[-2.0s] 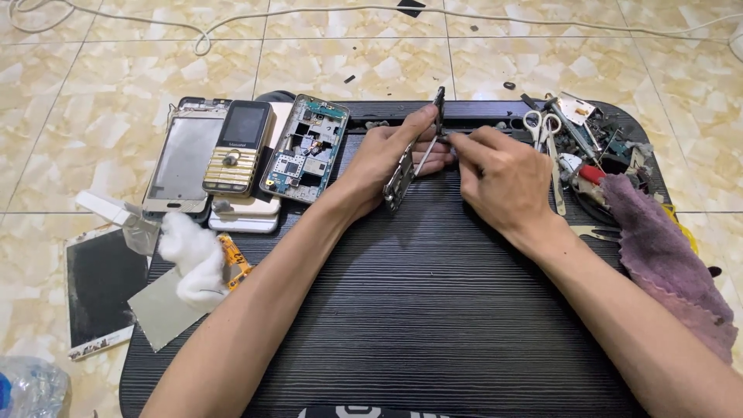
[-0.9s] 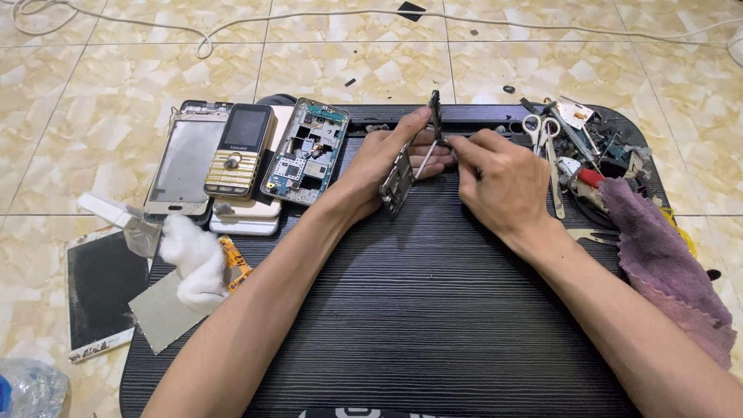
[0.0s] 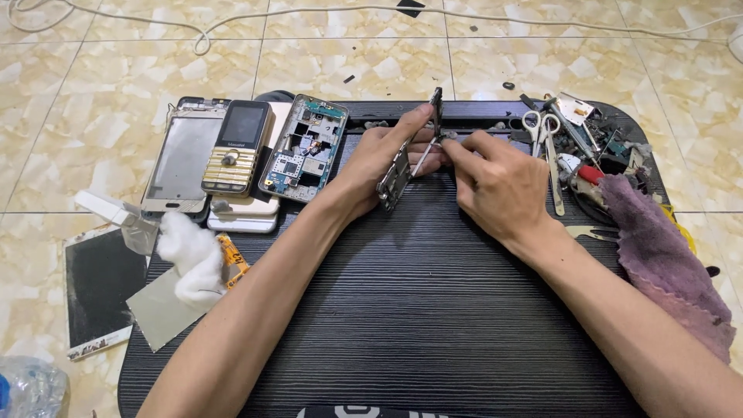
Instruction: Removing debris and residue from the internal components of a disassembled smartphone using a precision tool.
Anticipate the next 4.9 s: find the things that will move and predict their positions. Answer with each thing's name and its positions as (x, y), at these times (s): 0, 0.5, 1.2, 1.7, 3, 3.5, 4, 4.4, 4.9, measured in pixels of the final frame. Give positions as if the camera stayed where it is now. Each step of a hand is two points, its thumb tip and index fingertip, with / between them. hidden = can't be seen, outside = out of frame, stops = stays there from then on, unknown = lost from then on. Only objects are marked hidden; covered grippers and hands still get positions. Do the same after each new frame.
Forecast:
right hand: (460, 151)/(446, 150) (460, 151)/(444, 151) (465, 145)/(450, 148) (464, 142)/(450, 146) (462, 147)/(455, 151) (455, 150)/(455, 161) stops

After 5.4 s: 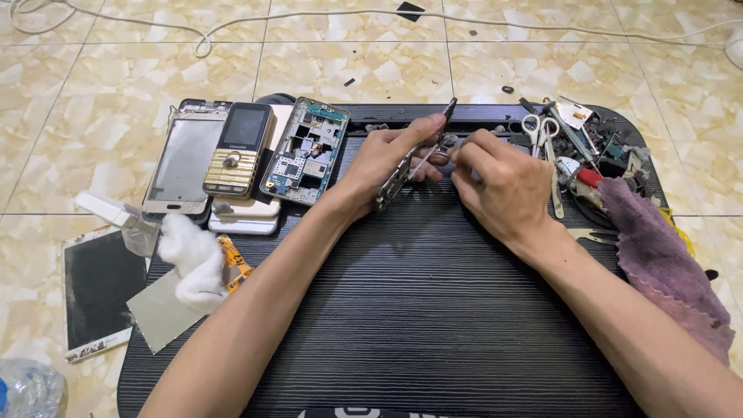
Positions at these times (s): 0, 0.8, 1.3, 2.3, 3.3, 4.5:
left hand: (441, 119)/(438, 143) (445, 123)/(440, 142) (443, 118)/(440, 142) (436, 113)/(435, 141) (432, 107)/(433, 136) (434, 114)/(438, 145)
right hand: (459, 151)/(461, 165) (463, 152)/(463, 163) (463, 149)/(462, 161) (460, 155)/(459, 161) (461, 149)/(457, 143) (467, 151)/(457, 156)

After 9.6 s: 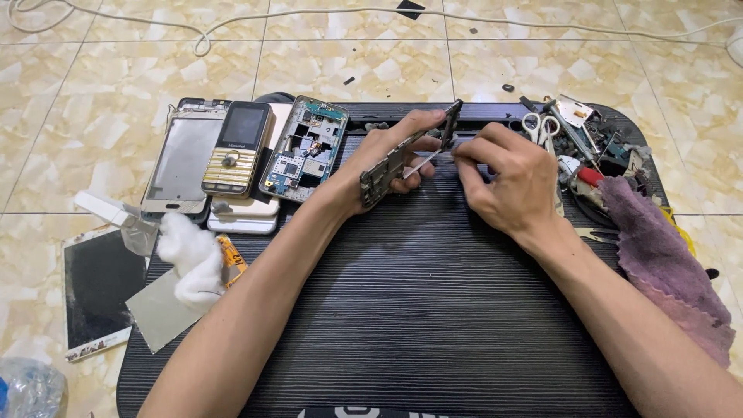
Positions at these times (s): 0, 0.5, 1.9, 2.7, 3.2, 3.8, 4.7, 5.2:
left hand: (437, 110)/(441, 145) (439, 110)/(439, 147) (452, 123)/(442, 149) (447, 117)/(443, 148) (440, 114)/(442, 144) (443, 116)/(442, 146) (451, 117)/(444, 145) (452, 126)/(442, 146)

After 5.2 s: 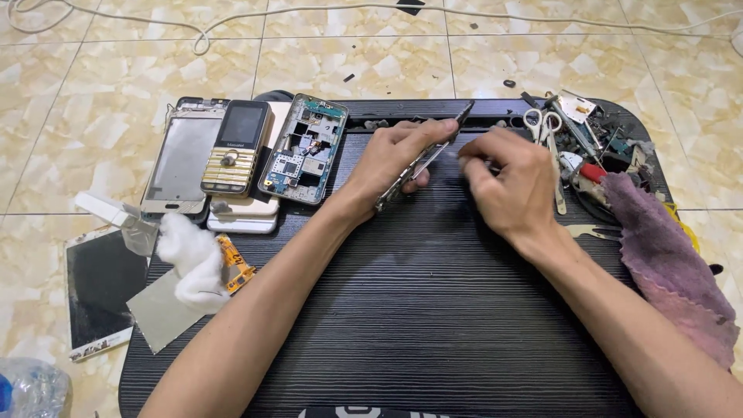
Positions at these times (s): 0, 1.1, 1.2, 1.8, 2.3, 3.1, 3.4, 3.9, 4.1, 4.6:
disassembled smartphone frame: (424, 157) (426, 157) (425, 157) (424, 160) (414, 162) (424, 161) (425, 167) (409, 163) stops
left hand: (451, 126)/(442, 146) (454, 126)/(443, 146) (455, 127)/(443, 146) (457, 124)/(448, 152) (438, 127)/(441, 143) (445, 135)/(450, 150) (453, 135)/(460, 145) (435, 125)/(446, 140) stops

